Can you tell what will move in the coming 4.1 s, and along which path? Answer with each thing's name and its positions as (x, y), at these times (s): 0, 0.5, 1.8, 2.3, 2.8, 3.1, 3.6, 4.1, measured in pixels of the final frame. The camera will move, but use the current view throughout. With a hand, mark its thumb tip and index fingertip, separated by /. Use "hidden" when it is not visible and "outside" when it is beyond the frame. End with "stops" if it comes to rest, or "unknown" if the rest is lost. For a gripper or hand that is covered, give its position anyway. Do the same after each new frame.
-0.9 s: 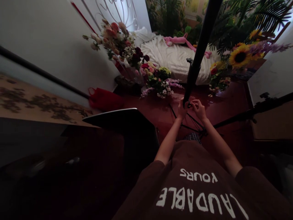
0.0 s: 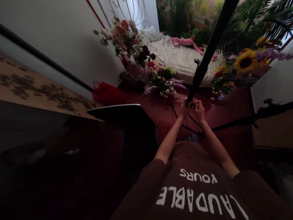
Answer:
black light stand: (198, 78) (197, 81) (189, 93) stops
black light stand: (266, 112) (266, 112) (277, 111) (276, 112) (280, 110) outside outside outside
left hand: (190, 102)/(189, 98) (188, 109)/(185, 105) (251, 121)/(253, 115) (252, 121)/(253, 116) (251, 120)/(251, 114) (251, 120)/(251, 115) stops
right hand: (195, 102)/(194, 103) (199, 106)/(199, 107) (256, 126)/(253, 125) (262, 125)/(258, 125) (252, 107)/(249, 111) (285, 90)/(278, 97) (267, 114)/(270, 112) (254, 128)/(259, 124)

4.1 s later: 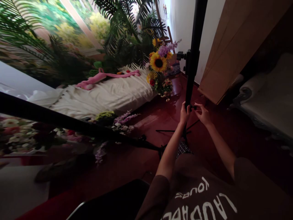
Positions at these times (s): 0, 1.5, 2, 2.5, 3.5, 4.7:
black light stand: (124, 138) (124, 138) (111, 126) (113, 123) (122, 133) (123, 135)
left hand: (189, 105)/(187, 101) (137, 144)/(131, 145) (133, 141)/(134, 138) (133, 141)/(134, 138) (136, 140)/(129, 135) (134, 141)/(132, 137)
right hand: (194, 110)/(194, 104) (167, 121)/(170, 124) (143, 135)/(147, 136) unknown

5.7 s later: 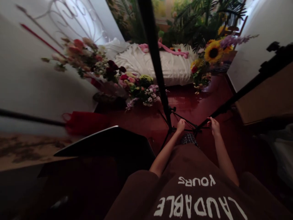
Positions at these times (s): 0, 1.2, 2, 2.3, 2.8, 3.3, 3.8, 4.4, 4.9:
black light stand: (275, 65) outside (286, 68) (267, 80) (246, 95) (245, 95) (241, 97) (238, 96) (238, 96)
left hand: (183, 121)/(185, 122) (232, 104)/(231, 103) (234, 106)/(231, 103) (233, 107)/(232, 102) (232, 107)/(230, 100) (234, 107)/(231, 102) (234, 106)/(231, 103) (168, 117)/(167, 119) (170, 107)/(168, 106)
right hand: (210, 117)/(208, 119) (232, 111)/(235, 110) (249, 73)/(272, 57) (244, 82)/(263, 70) (228, 99)/(237, 91) (234, 111)/(233, 110) (233, 106)/(234, 114) (201, 110)/(201, 116) (175, 107)/(179, 110)

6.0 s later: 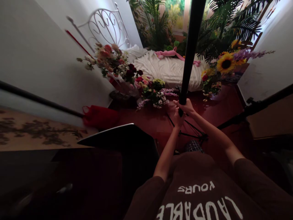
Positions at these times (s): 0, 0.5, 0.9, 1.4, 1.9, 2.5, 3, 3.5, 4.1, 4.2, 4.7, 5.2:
black light stand: (183, 98) (185, 82) (185, 82) (184, 84) (184, 83) (185, 85) (180, 100) stops
black light stand: (253, 108) (253, 108) (253, 108) (253, 108) (253, 108) (253, 108) (253, 108) (253, 108) (254, 109) (255, 108) (269, 100) outside
left hand: (185, 111)/(181, 107) (184, 103)/(184, 104) (184, 104)/(184, 106) (183, 103)/(184, 105) (183, 104)/(184, 106) (184, 111)/(181, 109) (196, 122)/(191, 120) (246, 117)/(243, 112) (247, 118)/(243, 115) (246, 118)/(243, 114) stops
right hand: (173, 101)/(177, 106) (173, 86)/(177, 91) (187, 109)/(189, 107) (189, 111)/(188, 113) (188, 111)/(188, 118) (191, 113)/(189, 120) (227, 122)/(221, 125) (249, 121)/(244, 123) (252, 121)/(249, 123) (252, 118)/(249, 117) (251, 100)/(250, 106) (270, 90)/(265, 92)

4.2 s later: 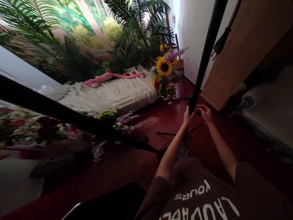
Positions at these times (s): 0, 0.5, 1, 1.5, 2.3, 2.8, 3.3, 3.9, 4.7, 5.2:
black light stand: (121, 136) (121, 136) (121, 136) (121, 136) (121, 136) (121, 136) (121, 136) (110, 119) (103, 126) (120, 133)
black light stand: (193, 102) (195, 93) (200, 74) (200, 75) (201, 75) (200, 77) stops
left hand: (196, 110)/(193, 107) (196, 111)/(193, 108) (194, 110)/(193, 108) (194, 110)/(193, 108) (195, 111)/(193, 109) (183, 127)/(184, 128) (139, 144)/(132, 147) (138, 139)/(138, 139) (139, 139)/(137, 138) (139, 138)/(135, 136)
right hand: (199, 108)/(197, 107) (187, 96)/(191, 100) (191, 85)/(191, 87) (199, 119)/(197, 111) (197, 111)/(195, 110) (197, 118)/(196, 119) (165, 137)/(164, 138) (145, 139)/(148, 139) (88, 149)/(84, 115) (113, 145)/(114, 129)

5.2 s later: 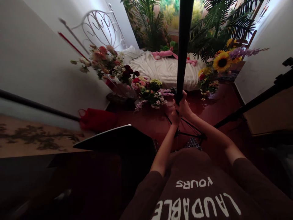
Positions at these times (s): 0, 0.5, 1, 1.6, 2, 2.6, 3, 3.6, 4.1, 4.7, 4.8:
black light stand: (179, 95) (179, 101) (179, 103) (179, 102) (178, 104) (177, 112) stops
black light stand: (286, 79) (286, 79) (286, 79) (286, 79) (286, 79) (288, 76) (285, 78) (283, 80) (283, 81) (259, 99) (254, 103)
right hand: (172, 100)/(177, 90) (181, 113)/(181, 107) (185, 116)/(184, 111) (184, 109)/(184, 115) (200, 121)/(199, 124) (248, 119)/(239, 121) (245, 116)/(240, 119) (246, 119)/(245, 123) (270, 83)/(285, 75) (246, 100)/(251, 97) (242, 103)/(248, 101)

